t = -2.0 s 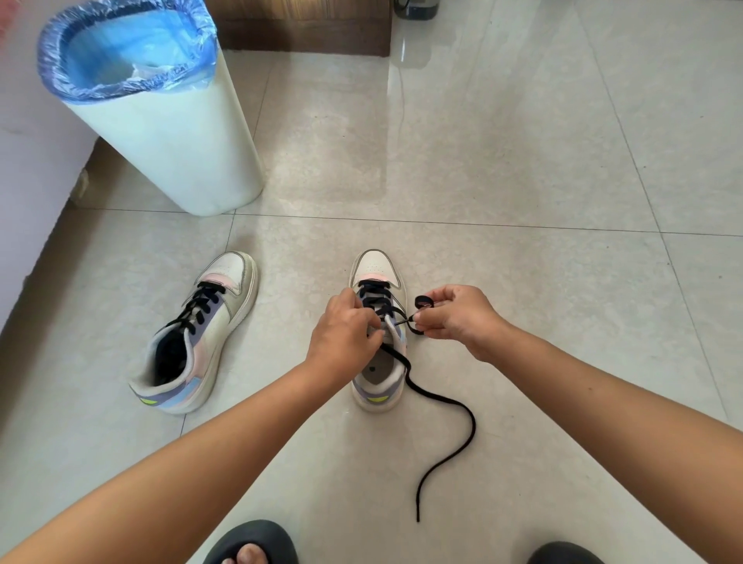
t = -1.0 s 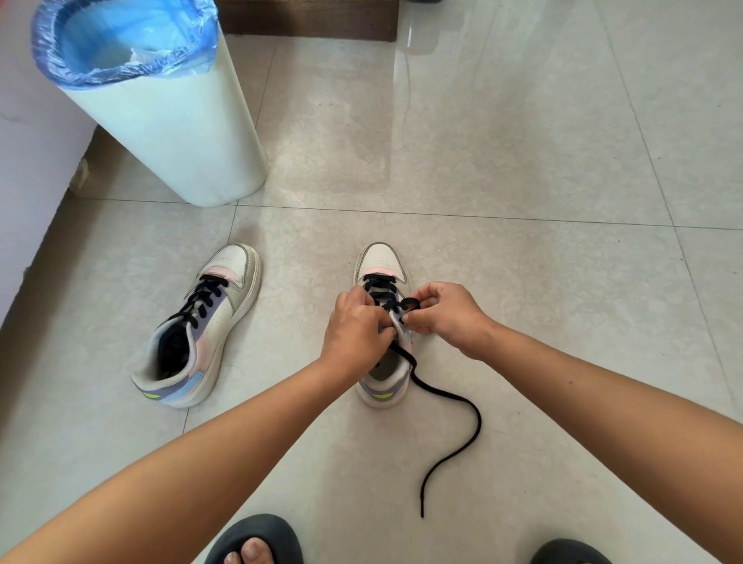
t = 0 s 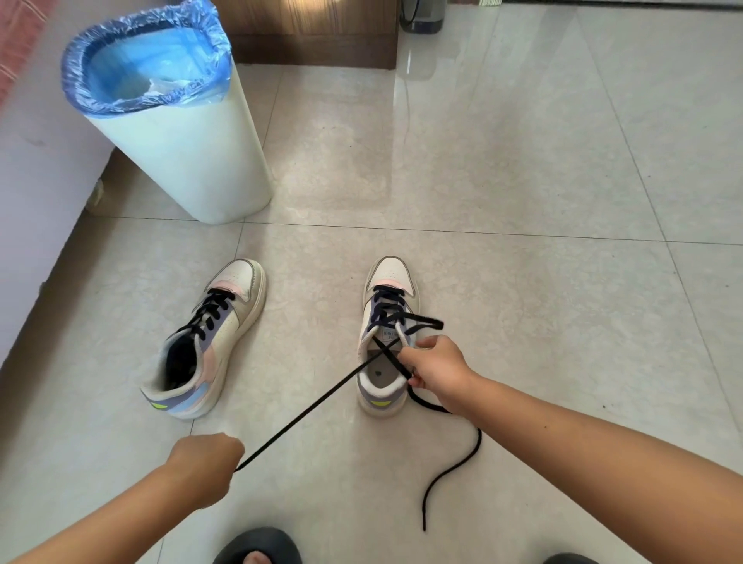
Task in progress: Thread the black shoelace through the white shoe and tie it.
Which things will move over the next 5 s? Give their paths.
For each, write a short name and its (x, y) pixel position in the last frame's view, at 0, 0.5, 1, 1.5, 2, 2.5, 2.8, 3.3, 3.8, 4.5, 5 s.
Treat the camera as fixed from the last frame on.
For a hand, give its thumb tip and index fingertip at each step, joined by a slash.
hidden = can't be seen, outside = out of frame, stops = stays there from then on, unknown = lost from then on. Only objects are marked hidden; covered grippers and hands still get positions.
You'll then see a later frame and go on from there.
white sneaker with pastel panels: (387, 336) (387, 338) (387, 338) (387, 338) (395, 337) (394, 345) (401, 355) stops
black shoelace: (389, 349) (389, 346) (389, 343) (394, 346) (409, 345) (393, 359) (398, 367) stops
left hand: (240, 455)/(233, 464) (231, 458)/(241, 466) (251, 445)/(263, 435) (333, 382)/(324, 376) (403, 334)/(390, 337) (311, 447)/(295, 453) (364, 337)/(356, 345) (395, 305)/(392, 303) (385, 314)/(382, 317) (392, 314)/(379, 320) (389, 320)/(383, 331)
right hand: (398, 353)/(412, 340) (442, 303)/(443, 301) (443, 290)/(444, 315) (457, 312)/(452, 316) (405, 349)/(428, 346) (408, 354)/(424, 354) (420, 343)/(423, 349) (413, 313)/(415, 314) (409, 313)/(417, 323) (406, 322)/(420, 338) (427, 324)/(425, 337)

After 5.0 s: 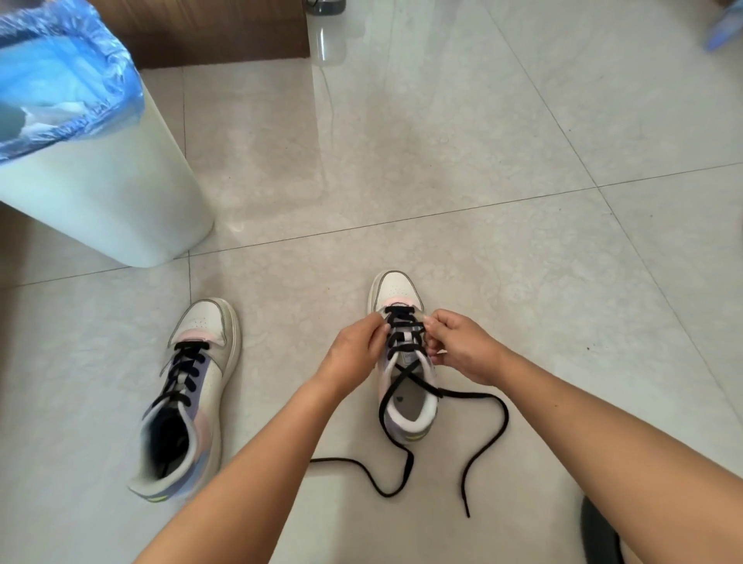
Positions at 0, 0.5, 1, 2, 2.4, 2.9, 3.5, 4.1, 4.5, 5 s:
white sneaker with pastel panels: (404, 355) (404, 355) (396, 351) (395, 354) (391, 350) (391, 348) (387, 348) (388, 350) (390, 343) (388, 342)
black shoelace: (406, 367) (405, 366) (398, 360) (396, 359) (389, 354) (392, 351) (386, 350) (386, 352) (388, 344) (386, 340)
left hand: (387, 324)/(383, 338) (399, 314)/(390, 327) (372, 301)/(367, 321) (375, 317)/(369, 336) (360, 320)/(366, 341) (363, 330)/(365, 336) (360, 316)/(362, 326) (371, 326)/(366, 340) (364, 313)/(364, 332) (346, 316)/(358, 327)
right hand: (423, 318)/(427, 332) (408, 319)/(417, 328) (418, 307)/(430, 327) (387, 319)/(403, 323) (386, 312)/(393, 322) (402, 313)/(410, 317) (395, 308)/(403, 316) (392, 325)/(402, 339) (394, 310)/(403, 323) (406, 313)/(410, 318)

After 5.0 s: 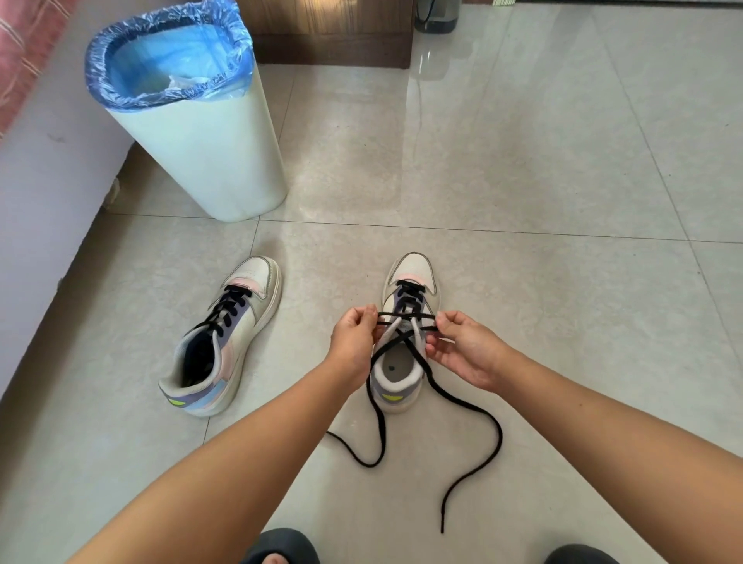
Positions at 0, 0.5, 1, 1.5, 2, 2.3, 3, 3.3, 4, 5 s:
white sneaker with pastel panels: (404, 333) (403, 330) (403, 337) (400, 337) (400, 337) (401, 338) (407, 320) (410, 312) (406, 326) (406, 326)
black shoelace: (405, 333) (405, 332) (407, 337) (405, 345) (416, 366) (429, 367) (434, 360) (437, 356) (414, 342) (402, 315)
left hand: (374, 301)/(381, 313) (384, 312)/(384, 324) (382, 318)/(386, 328) (378, 339)/(373, 343) (435, 412)/(420, 421) (431, 365)/(393, 287) unknown
right hand: (431, 312)/(433, 318) (425, 317)/(429, 319) (423, 317)/(427, 318) (408, 366)/(433, 352) (405, 361)/(405, 383) (423, 361)/(418, 383) unknown

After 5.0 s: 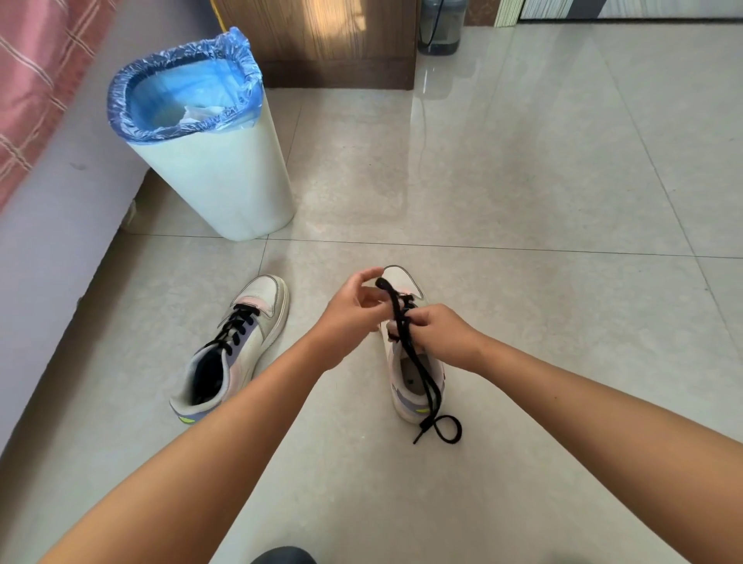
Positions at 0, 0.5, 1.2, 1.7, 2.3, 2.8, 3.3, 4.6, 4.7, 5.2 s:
white sneaker with pastel panels: (409, 347) (421, 368) stops
black shoelace: (405, 334) (403, 326) (406, 355) (423, 345) (422, 346) (422, 341) (423, 346) (426, 354) (422, 355) (416, 344)
left hand: (399, 303)/(397, 291) (362, 303)/(365, 306) (366, 334)/(378, 341) (420, 332)/(427, 333) (393, 305)/(394, 315) (312, 267)/(313, 281) (423, 322)/(411, 337) (401, 325)/(407, 333) stops
right hand: (389, 321)/(390, 336) (403, 315)/(401, 332) (419, 356)/(413, 353) (428, 336)/(431, 333) (432, 346)/(432, 340) (431, 340)/(432, 335) (428, 341)/(429, 336) (547, 308)/(534, 317) (535, 321)/(533, 330) (428, 329)/(429, 343)

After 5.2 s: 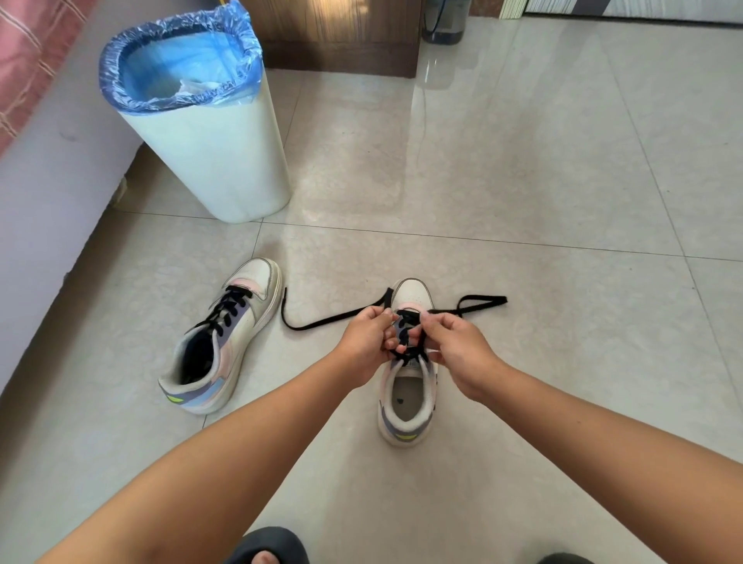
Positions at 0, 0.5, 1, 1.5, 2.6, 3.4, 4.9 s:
white sneaker with pastel panels: (407, 363) (407, 363) (407, 363) (407, 363) (424, 355) (414, 344) (414, 344)
black shoelace: (409, 331) (405, 320) (413, 334) (420, 339) (422, 337) (414, 330) (423, 326)
left hand: (391, 311)/(395, 318) (397, 302)/(398, 310) (371, 409)/(362, 423) (402, 327)/(423, 330) (413, 323)/(409, 319) (367, 308)/(365, 309) (432, 305)/(429, 312)
right hand: (422, 317)/(422, 331) (397, 337)/(394, 352) (414, 344)/(408, 339) (415, 359)/(415, 355) (432, 338)/(422, 334) (443, 336)/(434, 330) (421, 300)/(417, 325)

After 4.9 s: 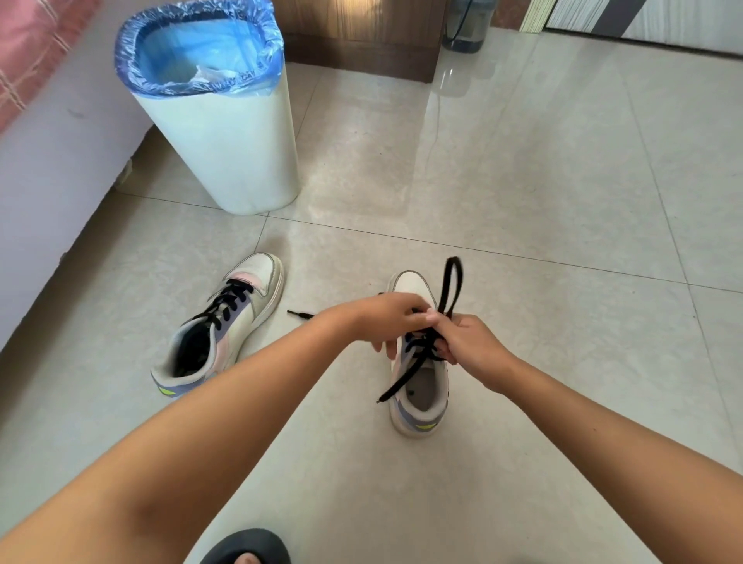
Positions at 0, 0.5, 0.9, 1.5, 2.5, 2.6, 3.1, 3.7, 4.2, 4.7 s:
white sneaker with pastel panels: (417, 354) (420, 352) (430, 341) (423, 359) (424, 361) (424, 359) (422, 358) (421, 359) (415, 356) (415, 364)
black shoelace: (426, 335) (425, 342) (427, 329) (431, 347) (424, 347) (424, 346) (424, 346) (427, 357) (425, 369) (418, 364)
left hand: (437, 315)/(433, 321) (417, 327)/(431, 322) (407, 305)/(420, 292) (436, 329)/(440, 330) (391, 314)/(396, 306) (368, 306)/(377, 290) (341, 312)/(351, 302) (429, 372)/(421, 336) (432, 366)/(438, 363) (408, 391)/(402, 386)
right hand: (426, 309)/(421, 334) (429, 364)/(424, 347) (438, 340)/(428, 334) (443, 331)/(450, 327) (465, 359)/(457, 369) (466, 365)/(458, 375) (483, 367)/(470, 378) (453, 370)/(440, 364) (448, 386)/(442, 382) (418, 443)/(412, 410)

